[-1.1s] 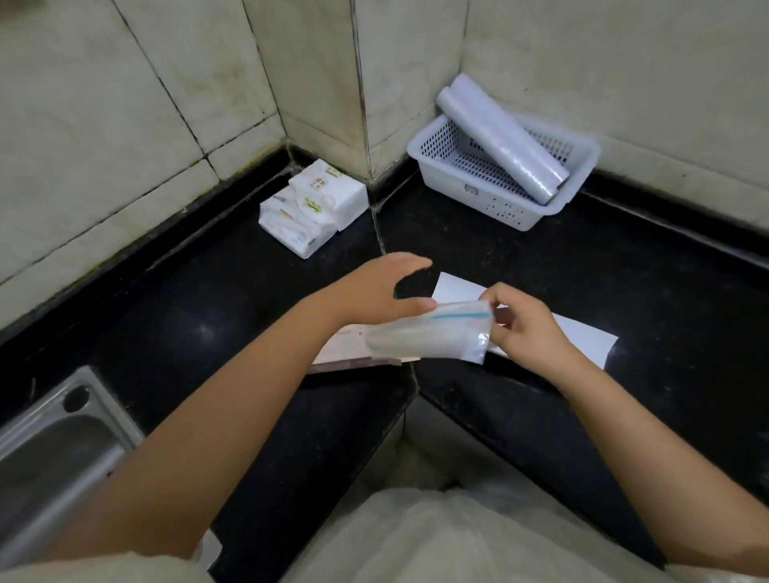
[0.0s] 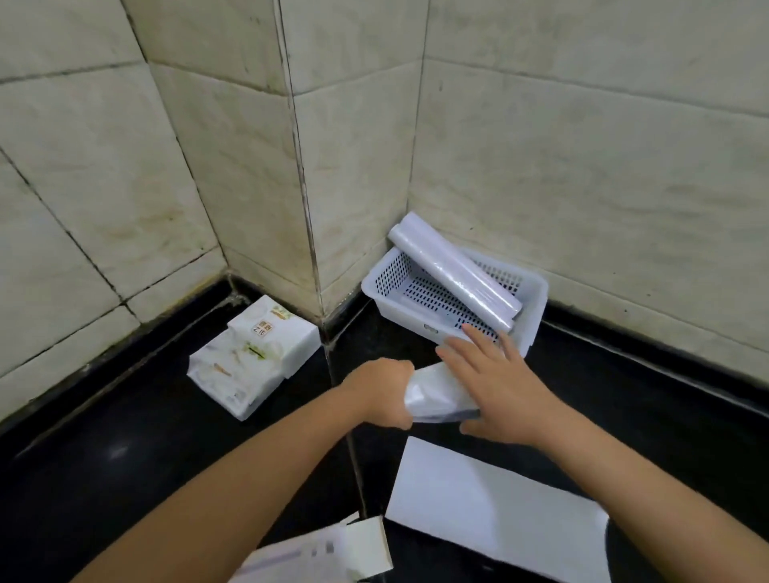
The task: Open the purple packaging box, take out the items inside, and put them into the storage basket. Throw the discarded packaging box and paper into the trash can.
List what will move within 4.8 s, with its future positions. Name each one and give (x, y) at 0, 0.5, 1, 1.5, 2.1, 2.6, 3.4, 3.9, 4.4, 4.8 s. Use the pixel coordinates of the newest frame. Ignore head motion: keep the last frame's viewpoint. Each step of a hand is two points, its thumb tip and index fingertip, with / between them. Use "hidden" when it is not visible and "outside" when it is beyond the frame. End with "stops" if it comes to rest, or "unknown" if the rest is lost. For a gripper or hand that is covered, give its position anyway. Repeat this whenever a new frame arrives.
stack of clear zip bags: (437, 393) (484, 306) (462, 299) (466, 304) (423, 286) (418, 318) (429, 308) stops
purple and white packaging box: (310, 558) (310, 558) (310, 558) (310, 558) (310, 558) (310, 558) (310, 558) (310, 558) outside (461, 554)
white paper sheet: (495, 507) (495, 507) (495, 507) (495, 507) (495, 507) (495, 507) (495, 507) (495, 507) (496, 522) (622, 578)
left hand: (407, 418)/(407, 385) (439, 285)/(437, 286) (433, 329)/(409, 327) (414, 326)/(420, 318) (394, 268)/(399, 274) (399, 292)/(405, 286) (410, 305)/(407, 293) (360, 388)/(361, 371) outside/(317, 527) (483, 547)/(449, 496)
right hand: (459, 423)/(437, 348) (509, 311)/(515, 303) (481, 309)/(487, 302) (485, 313)/(489, 308) (450, 304)/(451, 294) (426, 322)/(432, 313) (461, 315)/(449, 302) (446, 346)/(438, 342) (546, 513)/(545, 485) (692, 581)/outside

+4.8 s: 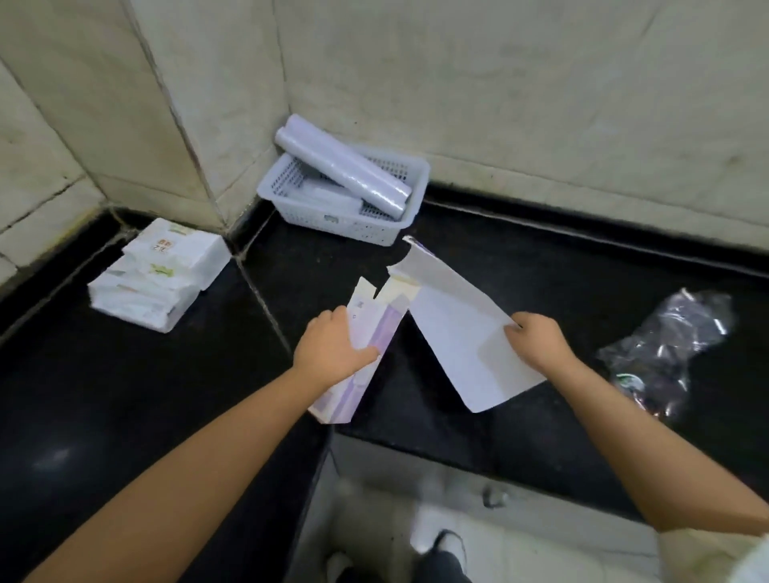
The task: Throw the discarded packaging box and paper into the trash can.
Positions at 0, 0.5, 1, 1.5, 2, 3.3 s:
purple and white packaging box: (359, 351) (552, 396) (595, 380) outside hidden outside
white paper sheet: (466, 331) (637, 361) (708, 368) outside hidden outside
crumpled clear plastic wrapper: (664, 351) (725, 333) outside outside hidden outside
left hand: (376, 344)/(349, 324) (562, 387)/(528, 359) (600, 379)/(569, 347) outside unknown
right hand: (512, 325)/(517, 346) (670, 400)/(654, 398) (740, 412)/(727, 414) outside unknown

